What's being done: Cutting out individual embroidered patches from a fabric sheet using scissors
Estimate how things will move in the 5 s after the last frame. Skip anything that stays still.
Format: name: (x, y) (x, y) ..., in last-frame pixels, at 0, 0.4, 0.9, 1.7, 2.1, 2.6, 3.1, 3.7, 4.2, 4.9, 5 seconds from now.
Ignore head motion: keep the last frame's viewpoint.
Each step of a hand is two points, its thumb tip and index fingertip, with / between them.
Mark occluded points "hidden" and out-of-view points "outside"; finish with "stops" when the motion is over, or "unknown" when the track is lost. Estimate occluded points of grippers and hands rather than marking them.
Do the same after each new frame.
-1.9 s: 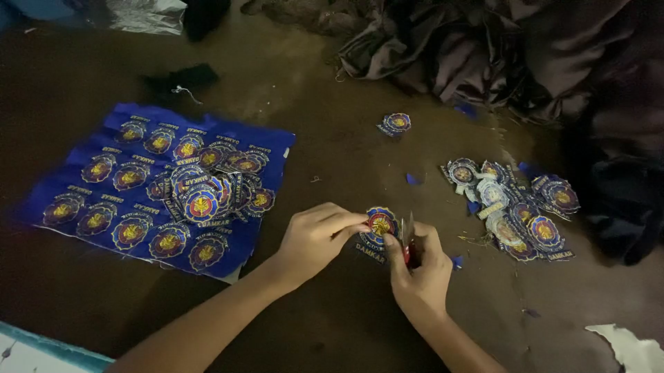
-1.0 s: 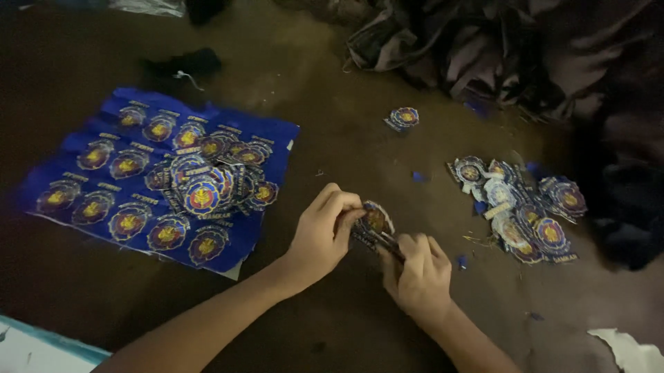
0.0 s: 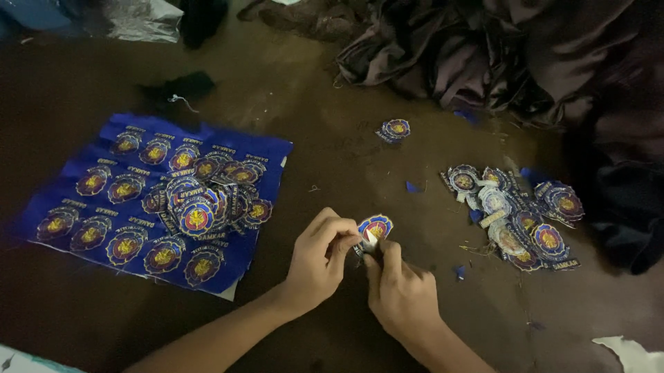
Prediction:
blue and red embroidered DAMKAR patch: (373, 232) (371, 233) (366, 231) (378, 230) (379, 225) (380, 230) (378, 233) (381, 231) (384, 236) (373, 216) (373, 217)
red-handled thread snips: (375, 247) (377, 242) (397, 243) (368, 249) (374, 247) (381, 243) (379, 248) (380, 245) (386, 247) (419, 245) (419, 246)
left hand: (359, 237)/(359, 234) (358, 238)/(357, 234) (356, 236)/(357, 236) (352, 232)/(352, 231) (366, 257)/(367, 222) (358, 244)/(366, 237) (362, 255)/(365, 247) (361, 250)/(364, 241) (361, 249)/(363, 240) (364, 269)/(357, 217) (362, 273)/(361, 217)
right hand: (373, 259)/(382, 249) (379, 255)/(382, 248) (373, 251)/(392, 245) (369, 258)/(377, 251) (371, 256)/(380, 244) (380, 256)/(390, 239) (379, 254)/(384, 244) (381, 256)/(390, 243) (385, 253)/(387, 247) (392, 243)/(390, 241) (391, 244)/(389, 243)

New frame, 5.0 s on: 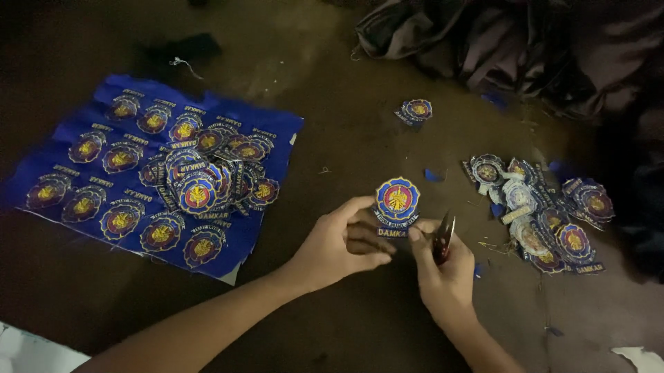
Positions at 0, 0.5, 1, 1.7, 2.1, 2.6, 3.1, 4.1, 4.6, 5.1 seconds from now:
blue and red embroidered DAMKAR patch: (396, 205) (385, 209) (388, 212) stops
red-handled thread snips: (444, 239) (401, 232) (398, 236) (396, 237) (395, 235) (396, 239) (394, 236) (408, 230) (402, 233) (393, 234)
left hand: (382, 264)/(384, 203) (370, 220)/(378, 218) (370, 223)/(378, 220) (370, 224)/(379, 223) (368, 223)/(378, 222) (372, 225)/(380, 230) (376, 231)/(384, 231) (367, 222)/(369, 217) (368, 228)/(375, 215) (370, 230)/(380, 220)
right hand: (413, 235)/(411, 234) (400, 240)/(411, 231) (396, 241)/(409, 232) (396, 241)/(409, 234) (396, 241)/(407, 234) (392, 244)/(404, 237) (394, 243)/(401, 238) (400, 240)/(412, 230) (398, 238)/(415, 226) (394, 242)/(405, 230)

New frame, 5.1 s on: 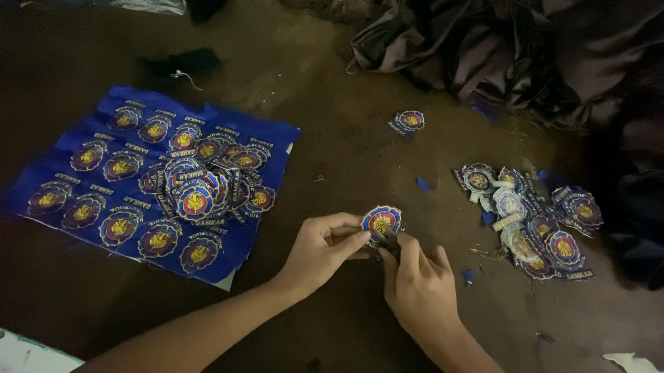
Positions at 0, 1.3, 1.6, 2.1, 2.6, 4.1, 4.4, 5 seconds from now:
blue and red embroidered DAMKAR patch: (381, 225) (377, 224) (368, 227) (364, 235) (363, 233) (368, 237) (368, 243) (366, 243)
left hand: (365, 239)/(374, 229) (359, 230)/(366, 227) (360, 238)/(355, 228) (365, 242)/(374, 229) (367, 239)/(370, 218) (369, 246)/(374, 231) (372, 253)/(374, 235) (370, 246)/(372, 233)

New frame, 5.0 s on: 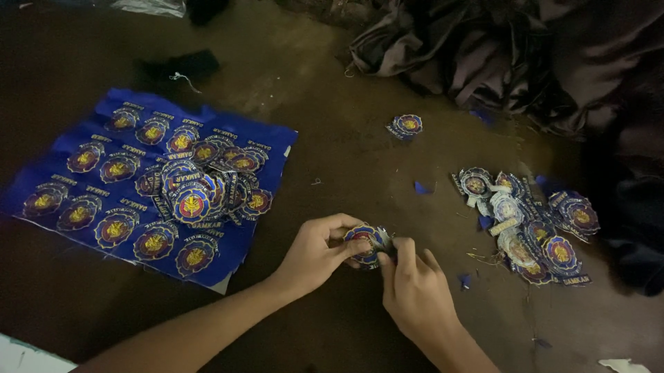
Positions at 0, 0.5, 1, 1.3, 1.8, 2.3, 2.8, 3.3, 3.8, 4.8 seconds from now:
blue and red embroidered DAMKAR patch: (364, 246) (363, 236) (357, 222) (350, 215) (356, 213) (354, 217) (377, 210) (450, 152) (620, 20) (509, 38)
red-handled thread snips: (387, 247) (397, 239) (399, 237) (388, 249) (388, 248) (392, 252) (393, 249) (456, 218) (554, 225) (492, 220)
left hand: (369, 248)/(370, 236) (362, 238)/(361, 225) (356, 235)/(355, 214) (349, 220)/(353, 211) (356, 242)/(358, 197) (357, 247)/(362, 222) (368, 242)/(378, 216) (399, 203)/(418, 156) (470, 169)/(490, 57) (446, 187)/(446, 63)
right hand: (384, 256)/(394, 247) (398, 251)/(404, 243) (391, 254)/(406, 242) (382, 261)/(395, 250) (385, 257)/(399, 247) (385, 262)/(396, 252) (388, 255)/(401, 239) (437, 228)/(461, 213) (500, 238)/(559, 185) (467, 234)/(489, 210)

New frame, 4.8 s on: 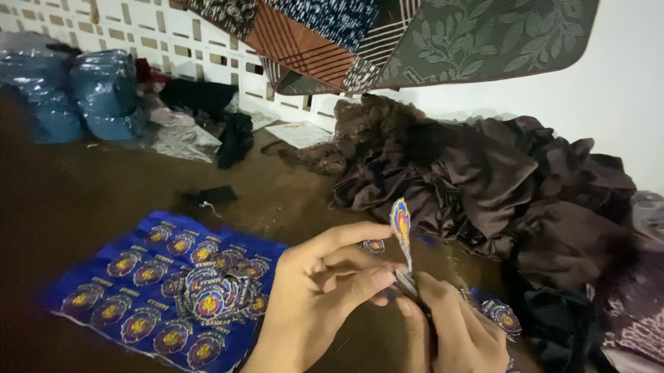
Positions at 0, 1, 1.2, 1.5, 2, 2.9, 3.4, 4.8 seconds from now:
blue and red embroidered DAMKAR patch: (403, 230) (449, 277) (432, 280) (422, 248) (403, 232) (364, 219) (363, 224) (369, 226)
red-handled thread snips: (410, 288) (491, 276) (468, 286) (503, 299) (483, 297) (437, 285) (407, 274) (393, 279)
left hand: (387, 273)/(387, 232) (354, 229)/(371, 226) (417, 320)/(403, 323) (418, 280)/(427, 272) (408, 270)/(416, 269) (376, 250)/(382, 246) (373, 252)/(380, 237) (367, 249)/(378, 246)
right hand: (401, 294)/(408, 284) (456, 275)/(488, 281) (437, 285)/(473, 273) (451, 288)/(476, 252) (422, 289)/(428, 284) (401, 293)/(446, 262) (402, 283)/(419, 267) (386, 284)/(404, 272)

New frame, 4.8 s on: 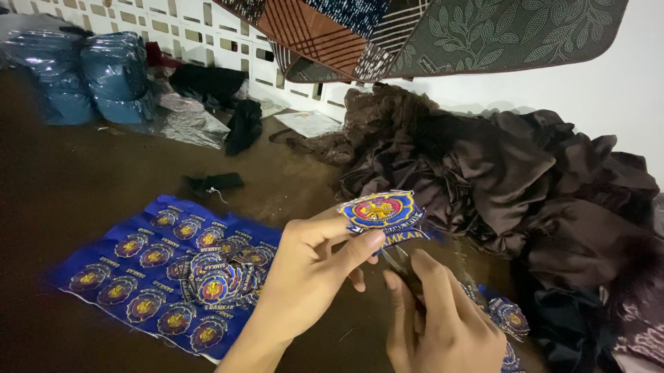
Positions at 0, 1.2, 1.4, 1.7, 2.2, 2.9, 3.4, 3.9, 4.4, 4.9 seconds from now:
blue and red embroidered DAMKAR patch: (382, 216) (369, 231) (379, 218) (381, 228) (382, 221) (384, 225) (399, 234) (391, 251) (389, 264) (378, 274)
red-handled thread snips: (405, 271) (387, 253) (389, 251) (386, 254) (396, 258) (383, 259) (448, 278) (444, 283) (510, 287) (436, 276)
left hand: (380, 239)/(391, 237) (366, 239)/(380, 225) (367, 232)/(378, 225) (372, 231)/(384, 227) (369, 235)/(380, 220) (370, 235)/(382, 220) (384, 257)/(393, 251) (385, 245)/(394, 232) (386, 250)/(388, 252) (385, 264)/(390, 245)
right hand: (396, 276)/(416, 264) (389, 262)/(397, 251) (389, 263)/(392, 251) (385, 263)/(391, 252) (394, 268)/(400, 254) (387, 267)/(392, 258) (411, 259)/(409, 264) (404, 275)/(398, 267) (462, 266)/(462, 270) (428, 293)/(420, 270)

